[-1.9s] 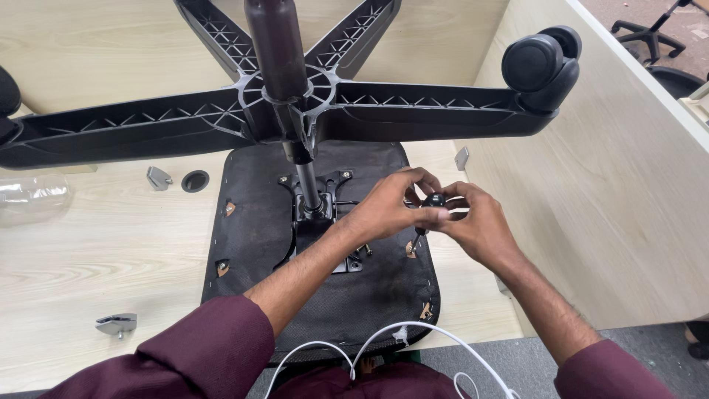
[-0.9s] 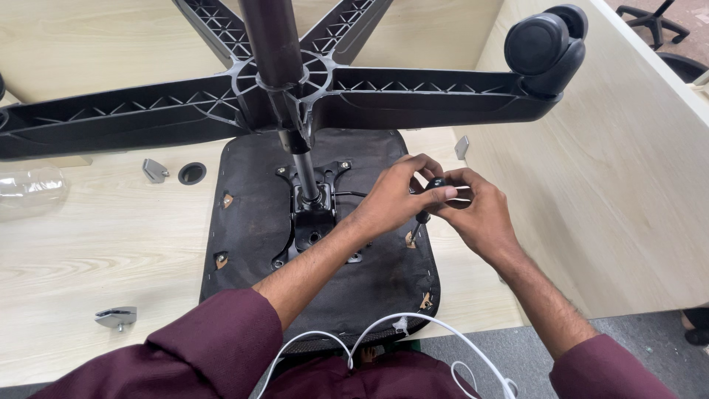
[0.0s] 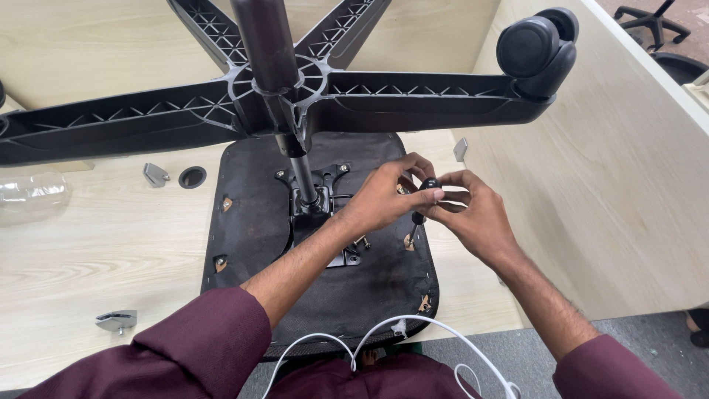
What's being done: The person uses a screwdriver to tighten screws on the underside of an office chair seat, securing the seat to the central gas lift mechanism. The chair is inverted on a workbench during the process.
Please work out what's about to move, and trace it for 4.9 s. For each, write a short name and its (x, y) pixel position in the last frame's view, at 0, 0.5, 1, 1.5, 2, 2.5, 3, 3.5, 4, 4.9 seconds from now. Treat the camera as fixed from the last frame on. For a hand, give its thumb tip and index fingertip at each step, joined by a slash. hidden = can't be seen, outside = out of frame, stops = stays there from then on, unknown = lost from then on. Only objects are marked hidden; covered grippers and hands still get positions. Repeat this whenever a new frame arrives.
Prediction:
black-handled screwdriver: (424, 204) (421, 205) (423, 208) (419, 215) (399, 206) (385, 192) (376, 200) (364, 222) (405, 227) (439, 249)
small metal screw: (410, 242) (410, 242) (410, 242) (410, 242) (410, 242) (393, 247) (373, 237) stops
left hand: (440, 195)/(428, 177) (443, 192)/(425, 177) (440, 187)/(430, 176) (435, 194)/(433, 181) (417, 193)/(414, 179) (400, 177)/(393, 163) (391, 187)/(380, 167) (305, 214)/(304, 211) (207, 300)/(206, 310) (219, 287)/(218, 302)
right hand: (428, 205)/(445, 183) (432, 201)/(437, 176) (433, 207)/(445, 175) (432, 206)/(444, 175) (425, 220)/(429, 198) (395, 250)/(394, 246) (362, 221)/(386, 205) (349, 240)/(363, 230) (393, 221)/(401, 238) (425, 255)/(432, 259)

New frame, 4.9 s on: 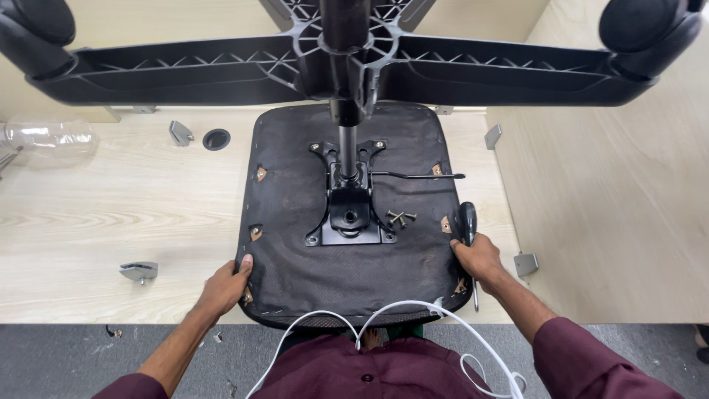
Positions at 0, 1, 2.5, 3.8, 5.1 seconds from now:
black-handled screwdriver: (470, 238) (306, 227) (246, 262) (207, 266) (210, 269)
black office chair: (350, 196) (345, 198) (333, 204) stops
left hand: (249, 256)/(245, 271) (248, 259)/(245, 277) (248, 257)/(243, 273) (203, 266)/(204, 256) (205, 261)/(216, 250)
right hand: (455, 244)/(460, 248) (297, 234)/(304, 230) (240, 280)/(246, 264) (194, 293)/(217, 262) (204, 278)/(208, 240)

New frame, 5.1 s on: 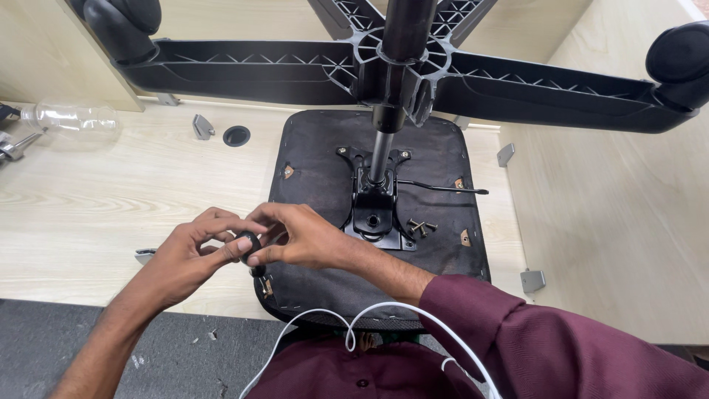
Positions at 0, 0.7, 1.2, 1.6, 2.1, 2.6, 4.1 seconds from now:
black-handled screwdriver: (253, 255) (250, 252) (244, 255) (251, 251) (263, 245) (272, 250) (260, 249)
left hand: (250, 246)/(257, 237) (247, 238)/(251, 233) (238, 245)/(242, 241) (255, 252)/(249, 239) (276, 234)/(259, 228) (278, 245)/(280, 230) (267, 240)/(270, 228)
right hand: (249, 262)/(250, 227) (250, 257)/(246, 215) (242, 259)/(239, 223) (245, 256)/(251, 219) (263, 263)/(269, 213) (278, 258)/(277, 214) (260, 253)/(262, 217)

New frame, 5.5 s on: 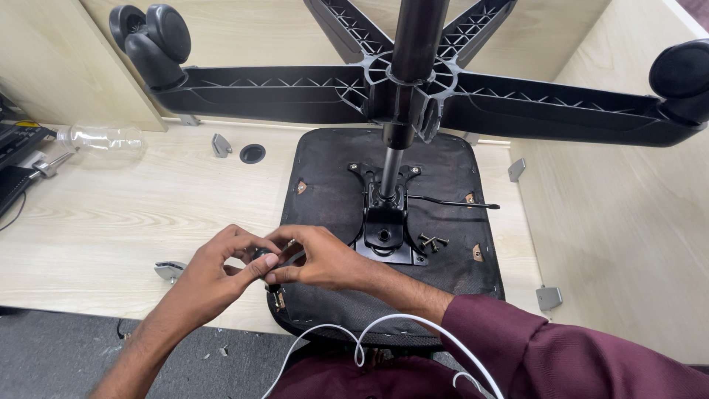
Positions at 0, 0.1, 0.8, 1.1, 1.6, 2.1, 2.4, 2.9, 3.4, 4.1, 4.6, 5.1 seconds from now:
left hand: (274, 259)/(277, 256) (280, 262)/(271, 255) (289, 262)/(273, 254) (266, 255)/(270, 248) (267, 254)/(272, 246) (267, 248)/(272, 249) (286, 264)/(263, 259) (290, 264)/(270, 253) (285, 256)/(274, 244) (292, 260)/(275, 245) (281, 255)/(279, 242) (282, 257)/(278, 246)
right hand: (267, 282)/(270, 248) (267, 280)/(273, 247) (274, 276)/(278, 251) (274, 262)/(264, 244) (267, 265)/(263, 246) (269, 265)/(262, 249) (263, 280)/(266, 253) (273, 283)/(280, 243) (272, 274)/(282, 230) (282, 267)/(280, 228) (276, 271)/(276, 221) (275, 271)/(270, 223)

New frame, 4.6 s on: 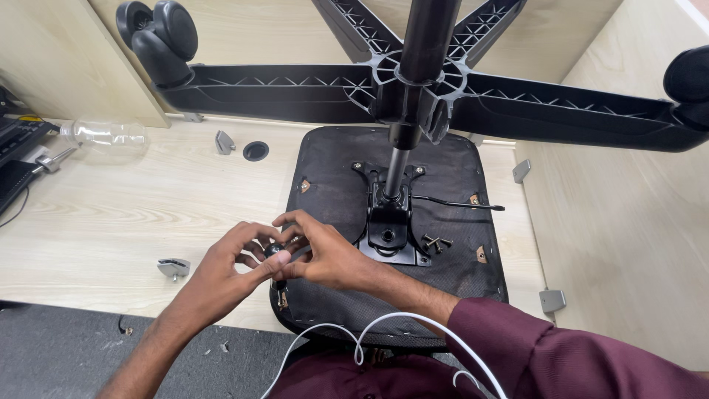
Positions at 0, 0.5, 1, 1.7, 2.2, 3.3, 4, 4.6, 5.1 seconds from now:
black-handled screwdriver: (277, 265) (274, 264) (268, 268) (271, 264) (267, 265) (266, 262) (264, 262) (263, 267) (268, 269)
left hand: (283, 256)/(280, 243) (284, 257)/(280, 247) (273, 259)/(270, 248) (274, 255)/(274, 245) (274, 252)/(275, 244) (276, 258)/(271, 243) (267, 254)/(257, 244) (272, 259)/(257, 248) (279, 267)/(270, 250)
right hand: (278, 272)/(278, 222) (277, 272)/(272, 223) (269, 273)/(262, 228) (276, 274)/(272, 224) (274, 271)/(265, 226) (268, 277)/(271, 241) (266, 287)/(276, 250) (264, 275)/(263, 247) (266, 285)/(272, 251)

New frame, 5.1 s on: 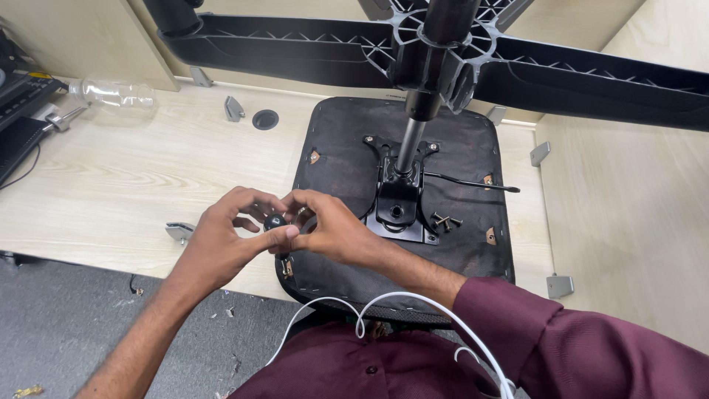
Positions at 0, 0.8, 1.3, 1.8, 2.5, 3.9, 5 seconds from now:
black-handled screwdriver: (278, 235) (291, 233) stops
left hand: (289, 233)/(280, 216) (303, 230)/(308, 219) (313, 238)/(312, 223) (307, 240)/(301, 221) (310, 249)/(300, 234) (286, 232)/(290, 218) (303, 233)/(305, 219)
right hand: (275, 250)/(282, 218) (297, 246)/(295, 221) (300, 244)/(304, 224) (299, 252)/(306, 211) (288, 258)/(295, 230) (295, 236)/(289, 211) (294, 247)/(299, 212)

